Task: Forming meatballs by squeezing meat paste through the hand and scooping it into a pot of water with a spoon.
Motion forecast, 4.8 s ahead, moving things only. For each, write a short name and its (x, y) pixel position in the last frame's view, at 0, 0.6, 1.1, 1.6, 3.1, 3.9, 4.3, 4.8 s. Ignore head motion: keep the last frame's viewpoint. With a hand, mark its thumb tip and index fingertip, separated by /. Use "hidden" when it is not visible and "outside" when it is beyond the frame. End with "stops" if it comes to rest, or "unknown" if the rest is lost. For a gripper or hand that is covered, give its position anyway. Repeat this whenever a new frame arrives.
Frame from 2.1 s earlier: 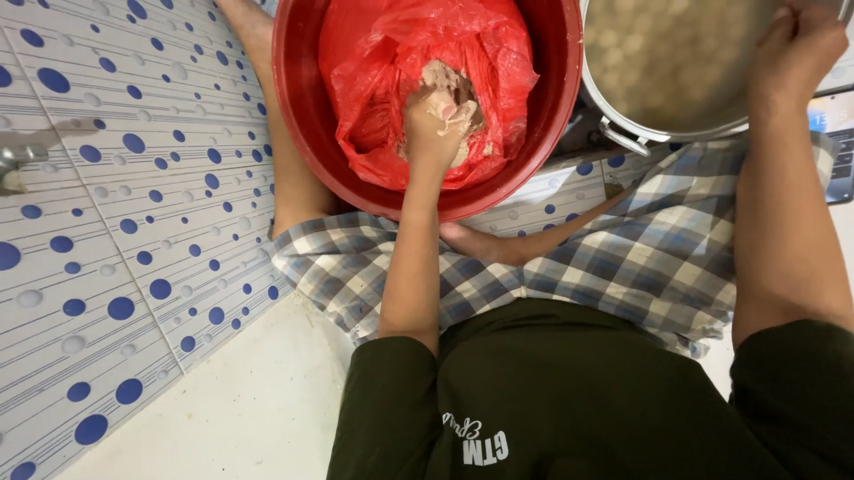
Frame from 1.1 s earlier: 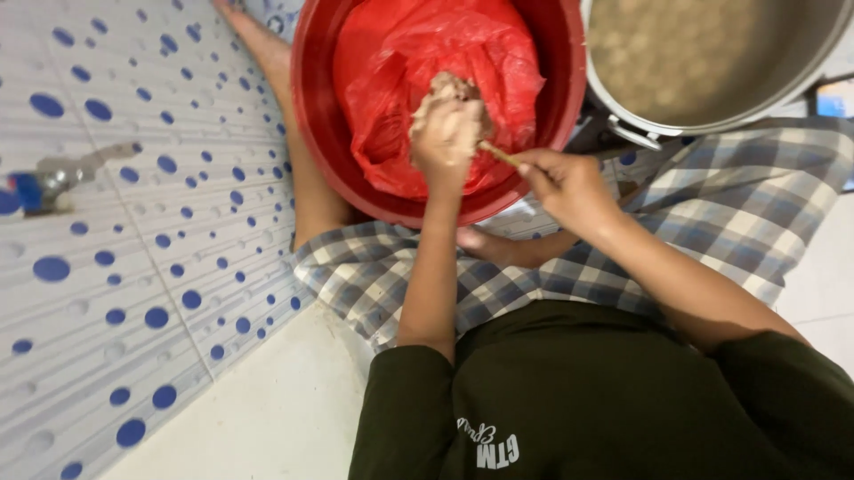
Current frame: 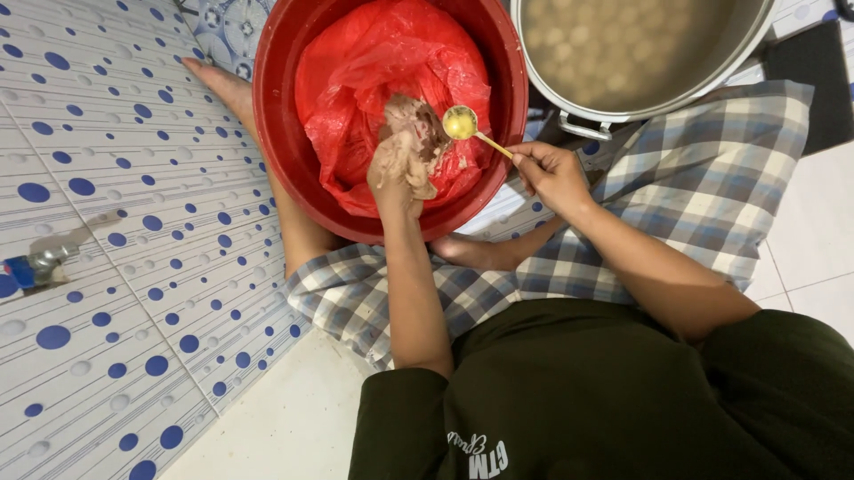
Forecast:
gold metal spoon: (479, 135) (478, 134) (479, 132) (481, 127) (402, 140) (460, 136) outside outside
handful of pale pink meat paste: (402, 160) (408, 156) (414, 150) (413, 146) (414, 151) (411, 139) stops
pale meatball: hidden hidden hidden hidden (400, 138) (435, 132) outside hidden
left hand: (410, 142)/(404, 143) (401, 137)/(404, 144) (439, 139)/(424, 135) (420, 131)/(417, 114) (433, 134)/(422, 129) (429, 145)/(427, 142) (426, 136)/(422, 148) (428, 131)/(426, 148)
right hand: (519, 158)/(509, 151) (518, 156)/(507, 149) (514, 151)/(507, 149) (518, 146)/(510, 143) (461, 163)/(444, 156) (507, 149)/(501, 147) outside outside

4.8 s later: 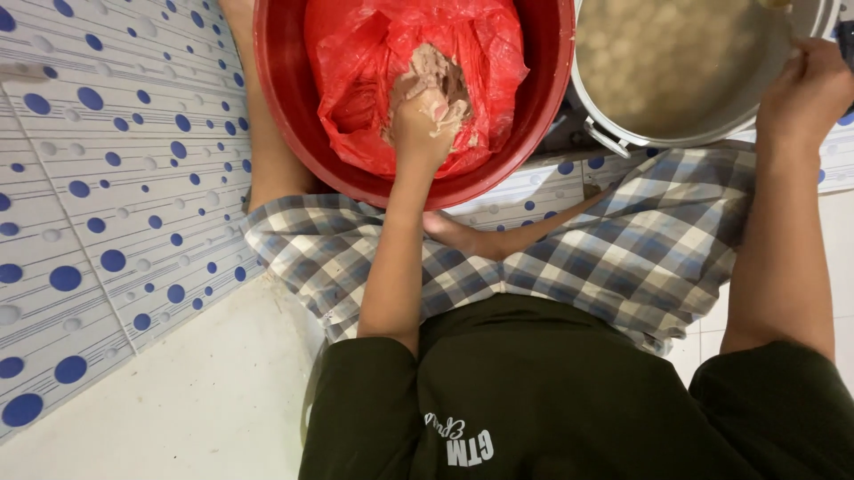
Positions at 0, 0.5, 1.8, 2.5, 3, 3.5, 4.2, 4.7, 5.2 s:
gold metal spoon: (786, 16) (493, 167) (510, 135) (511, 136) (510, 138) (510, 135) (511, 133) (518, 113) (443, 118)
handful of pale pink meat paste: (432, 108) (444, 119) (429, 129) (417, 150) (430, 143) (423, 137) (433, 148) (420, 140) (427, 134)
left hand: (458, 100)/(450, 117) (478, 115)/(455, 100) (414, 108)/(427, 115) (441, 130)/(419, 148) (451, 145)/(436, 122) (423, 131)/(416, 132) (466, 141)/(439, 125) (454, 135)/(441, 129) (458, 122)/(451, 125)
right hand: (797, 61)/(789, 46) (538, 181)/(526, 179) (538, 164)/(531, 157) (540, 166)/(532, 157) (540, 166)/(532, 158) (539, 164)/(532, 156) (541, 159)/(534, 152) (553, 150)/(543, 141) (500, 159)/(484, 148)

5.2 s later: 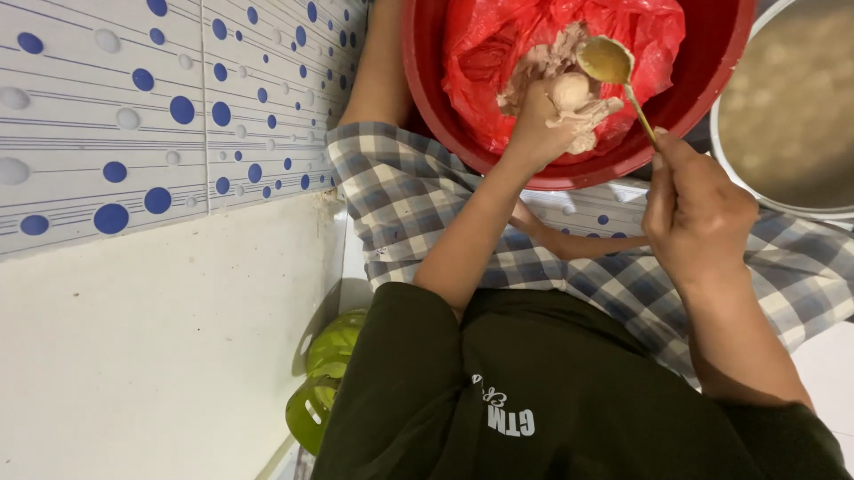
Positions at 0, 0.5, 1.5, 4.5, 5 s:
gold metal spoon: (628, 89) (595, 110) hidden hidden (702, 112)
handful of pale pink meat paste: (576, 107) (553, 103) (554, 105) (536, 91) (547, 78)
pale meatball: (570, 91) (572, 98) outside hidden hidden
left hand: (619, 104)/(605, 106) (577, 111)/(566, 107) (576, 101)/(554, 118) (552, 84)/(543, 61) (585, 93)/(574, 59)
right hand: (669, 153)/(661, 135) (629, 155)/(620, 144) outside unknown

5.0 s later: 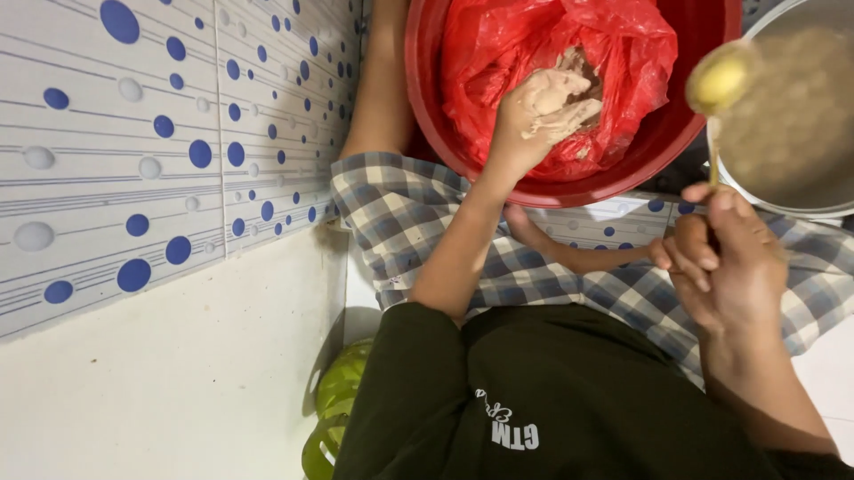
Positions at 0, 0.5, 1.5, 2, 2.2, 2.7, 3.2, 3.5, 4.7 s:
gold metal spoon: (714, 129) (682, 130) (591, 132) (603, 145) (718, 112) outside outside (840, 130) (836, 119)
handful of pale pink meat paste: (552, 101) (551, 111) (556, 131) (540, 129) (534, 129) (538, 132) (542, 133) (546, 133) (552, 135)
pale meatball: hidden hidden (551, 116) (582, 127) (700, 89) outside outside outside hidden
left hand: (590, 115)/(577, 83) (577, 101)/(565, 110) (580, 136)/(572, 119) (556, 128)/(548, 135) (562, 126)/(540, 135) (564, 127)/(534, 144) (570, 130)/(547, 146) (575, 129)/(548, 146) (583, 132)/(543, 149)
right hand: (725, 193)/(690, 199) (692, 192)/(669, 186) (625, 185)/(618, 163) (641, 186)/(636, 181) (733, 166)/(734, 163) outside outside (839, 172)/(836, 166) (827, 185)/(833, 171)

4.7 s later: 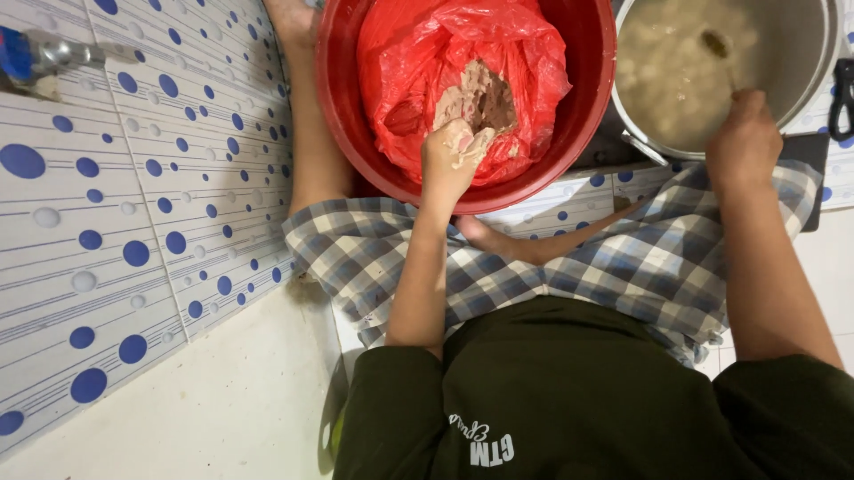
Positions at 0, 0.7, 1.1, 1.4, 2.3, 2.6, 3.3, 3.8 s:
gold metal spoon: (726, 59) (543, 160) (514, 167) (508, 161) (541, 122) (554, 115) stops
handful of pale pink meat paste: (462, 141) (468, 138) (475, 146) (444, 142) (447, 133) (466, 135) (476, 139) (480, 147)
left hand: (489, 131)/(458, 155) (496, 135)/(481, 116) (504, 138)/(498, 136) (404, 108)/(442, 128) (447, 104)/(457, 103) (492, 126)/(483, 122) (491, 135)/(492, 123) (507, 151)/(495, 135)
right hand: (738, 119)/(740, 105) (593, 178)/(578, 177) (548, 176)/(534, 174) (539, 210)/(536, 174) (583, 161)/(567, 146) (592, 151)/(581, 139) stops

